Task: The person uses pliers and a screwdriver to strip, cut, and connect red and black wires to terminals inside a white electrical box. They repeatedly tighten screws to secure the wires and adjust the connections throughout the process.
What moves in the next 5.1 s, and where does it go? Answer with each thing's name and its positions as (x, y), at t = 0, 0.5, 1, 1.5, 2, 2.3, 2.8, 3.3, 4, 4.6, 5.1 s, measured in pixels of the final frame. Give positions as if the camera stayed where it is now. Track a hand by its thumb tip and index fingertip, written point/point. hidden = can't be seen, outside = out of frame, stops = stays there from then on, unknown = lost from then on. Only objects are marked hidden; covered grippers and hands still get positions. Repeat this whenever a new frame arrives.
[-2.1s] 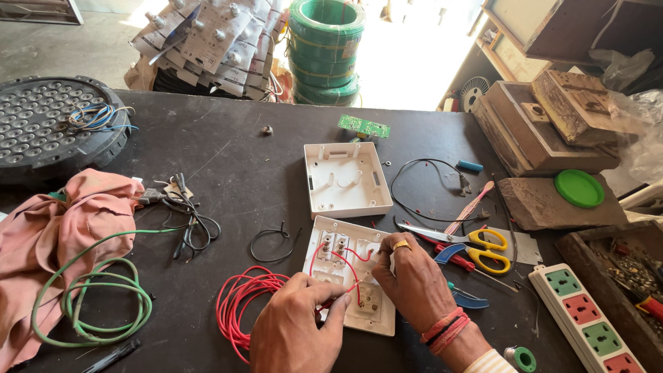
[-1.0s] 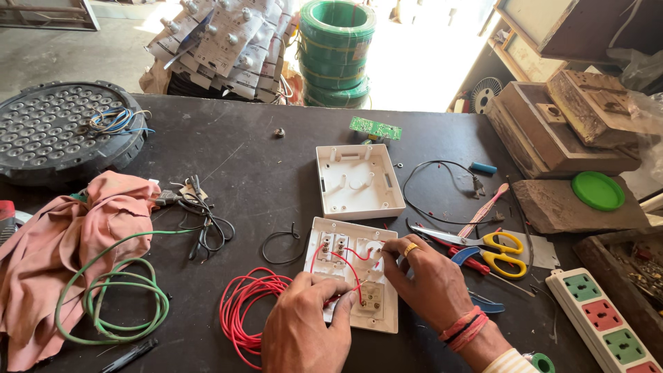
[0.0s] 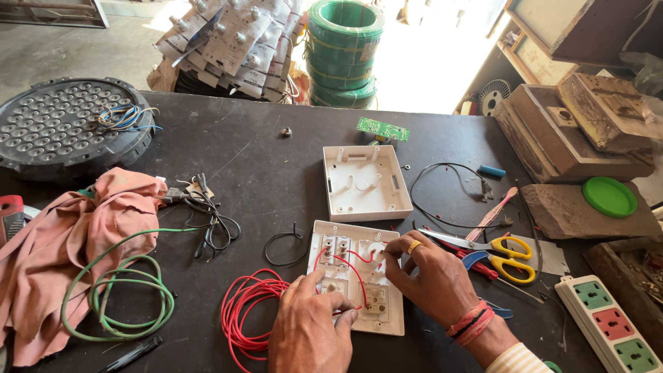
left hand: (353, 319)/(351, 301) (352, 318)/(350, 301) (352, 318)/(349, 301) (352, 319)/(349, 300) (351, 319)/(349, 301) (351, 319)/(349, 301) (351, 320)/(349, 301) (355, 319)/(352, 301) (349, 324)/(348, 305) (343, 309)/(342, 296) (349, 275)/(342, 264)
right hand: (387, 263)/(390, 251) (385, 256)/(379, 247) (384, 256)/(380, 246) (383, 257)/(378, 246) (388, 258)/(384, 247) (386, 262)/(385, 247) (429, 236)/(437, 230) (387, 256)/(389, 249) (349, 287)/(352, 268) (357, 287)/(346, 271) (374, 275)/(361, 245)

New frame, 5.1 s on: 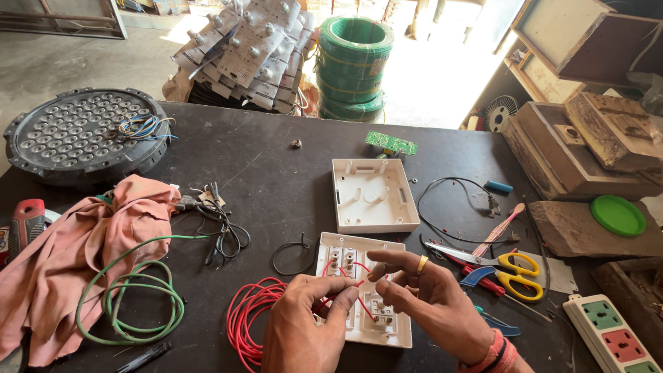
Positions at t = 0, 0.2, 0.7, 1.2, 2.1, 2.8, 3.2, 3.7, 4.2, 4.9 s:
coil of red wire: (253, 317) (253, 317) (253, 317) (249, 332) (349, 354) (342, 353) (328, 356) (327, 356) (328, 357) (334, 353)
white switch and socket plate: (363, 289) (363, 289) (363, 289) (363, 289) (363, 289) (365, 288) (359, 301) stops
left hand: (358, 288)/(351, 277) (364, 291)/(356, 280) (348, 271)/(343, 263) (344, 310)/(329, 296) (339, 272)/(337, 264) (349, 281)/(344, 255) (343, 292)/(347, 265) (347, 289)/(345, 272) (347, 280)/(345, 271) (353, 284)/(345, 267)
right hand: (383, 289)/(370, 258) (382, 285)/(371, 278) (363, 308)/(357, 295) (401, 264)/(385, 246) (385, 282)/(387, 277) (387, 283)/(390, 276) (380, 300)/(384, 289) (376, 297)/(382, 290) (377, 302)/(381, 290) (494, 293)/(504, 279)

